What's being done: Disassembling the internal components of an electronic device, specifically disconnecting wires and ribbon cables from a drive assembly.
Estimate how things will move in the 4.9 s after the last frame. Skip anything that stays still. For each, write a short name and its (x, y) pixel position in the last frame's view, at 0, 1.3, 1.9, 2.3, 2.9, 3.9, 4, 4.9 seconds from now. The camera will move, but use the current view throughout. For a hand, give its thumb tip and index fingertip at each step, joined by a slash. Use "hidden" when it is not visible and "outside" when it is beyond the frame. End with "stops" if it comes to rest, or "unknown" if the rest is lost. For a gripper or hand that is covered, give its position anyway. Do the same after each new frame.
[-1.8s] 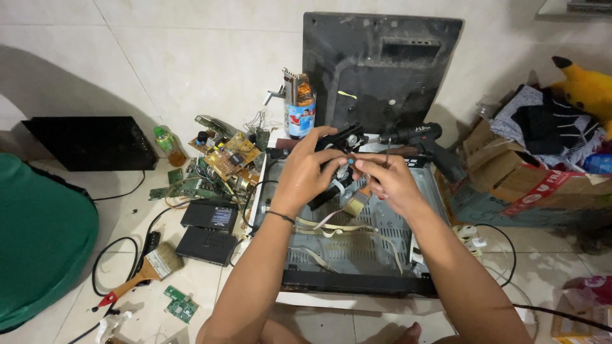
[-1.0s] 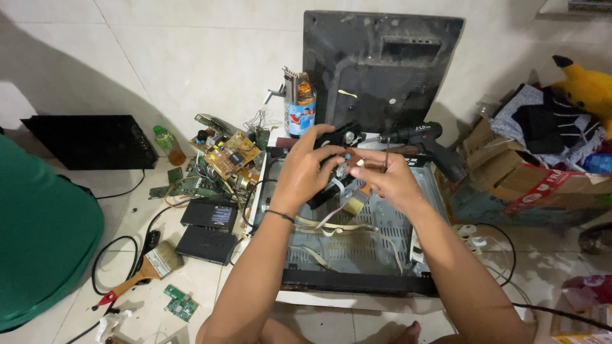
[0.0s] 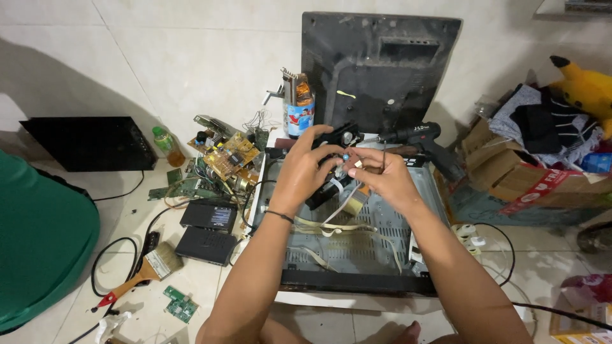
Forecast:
right hand: (347, 174)/(350, 150) (353, 162)/(352, 155) stops

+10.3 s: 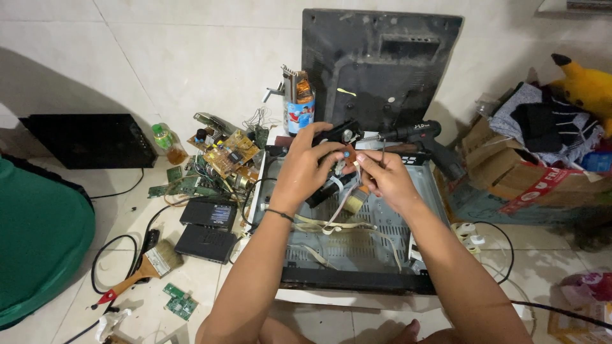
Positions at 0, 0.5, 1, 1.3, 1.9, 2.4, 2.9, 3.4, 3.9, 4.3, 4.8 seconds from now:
thin screwdriver: (382, 158) (382, 157) (383, 156) (383, 155) (382, 156) (380, 156) (379, 156) (380, 156) (362, 158) (371, 149) (359, 152)
left hand: (341, 155)/(344, 148) (337, 153)/(344, 148) (342, 154)/(345, 150) (346, 158)/(346, 150) (348, 161)/(347, 153) (349, 159)/(345, 153) (347, 157)/(344, 155) (344, 155)/(342, 154) (314, 129)/(320, 121) (317, 128)/(319, 126) (331, 148)/(327, 128)
right hand: (358, 153)/(348, 149) (357, 154)/(347, 148) (361, 156)/(352, 150) (364, 155)/(352, 152) (363, 157)/(350, 153) (365, 155)/(351, 150) (364, 157)/(352, 152) (364, 157)/(353, 151) (352, 161)/(347, 158) (373, 150)/(364, 141) (357, 161)/(339, 147)

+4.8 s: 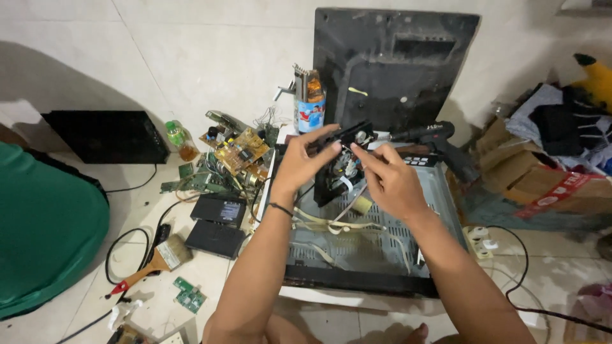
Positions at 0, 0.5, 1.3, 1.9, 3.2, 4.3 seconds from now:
thin screwdriver: (368, 153) (358, 153) (356, 147) (353, 148) (372, 144) (372, 144)
left hand: (340, 149)/(336, 129) (327, 135)/(334, 129) (334, 135)/(338, 128) (330, 133)/(336, 126) (323, 133)/(330, 124) (324, 135)/(334, 125)
right hand: (366, 161)/(349, 148) (368, 160)/(351, 148) (367, 162)/(351, 152) (368, 157)/(351, 142) (376, 153)/(364, 137) (381, 157)/(366, 138)

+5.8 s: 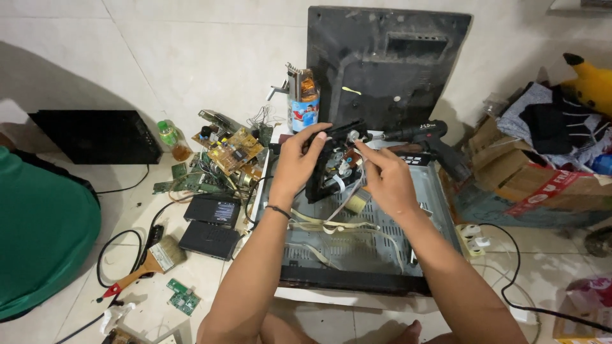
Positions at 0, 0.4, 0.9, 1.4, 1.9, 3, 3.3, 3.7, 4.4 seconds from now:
thin screwdriver: (362, 147) (361, 149) (364, 158) (362, 157) (370, 149) (357, 152) (365, 158) (369, 160) (364, 164)
left hand: (320, 136)/(330, 126) (317, 132)/(327, 123) (320, 135)/(329, 126) (314, 129)/(325, 122) (305, 132)/(319, 129) (321, 144)/(339, 134) (340, 152)/(347, 135) (342, 150)/(347, 135) (339, 149)/(342, 133)
right hand: (371, 160)/(358, 144) (365, 157)/(356, 140) (351, 164)/(353, 158) (352, 163)/(353, 163) (359, 158)/(363, 146) (347, 156)/(362, 153) (350, 155)/(369, 157) (352, 158)/(369, 154) (344, 165)/(352, 163)

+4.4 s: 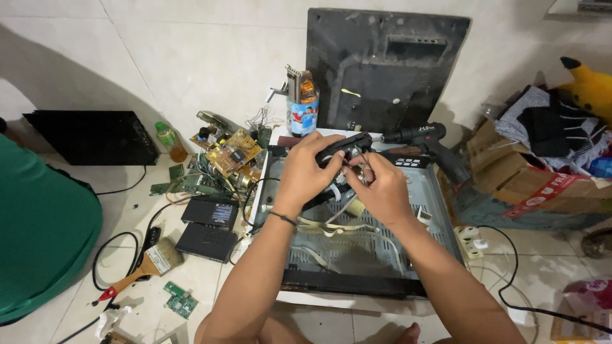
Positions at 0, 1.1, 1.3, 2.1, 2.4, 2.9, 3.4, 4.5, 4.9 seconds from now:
black disc drive assembly: (336, 171) (336, 172) (336, 172) (337, 172) (337, 173) (336, 173) (336, 173) (329, 175) (325, 180)
left hand: (339, 152)/(343, 136) (338, 152)/(342, 136) (339, 151)/(343, 137) (340, 153)/(344, 138) (337, 150)/(342, 137) (337, 151)/(343, 138) (337, 152)/(342, 138) (324, 151)/(322, 140) (322, 147)/(316, 144)
right hand: (345, 168)/(353, 166) (355, 167)/(356, 181) (355, 166)/(353, 177) (357, 164)/(351, 172) (360, 165)/(351, 169) (357, 166)/(350, 170) (359, 166)/(351, 170) (354, 167)/(362, 145) (348, 179)/(359, 157)

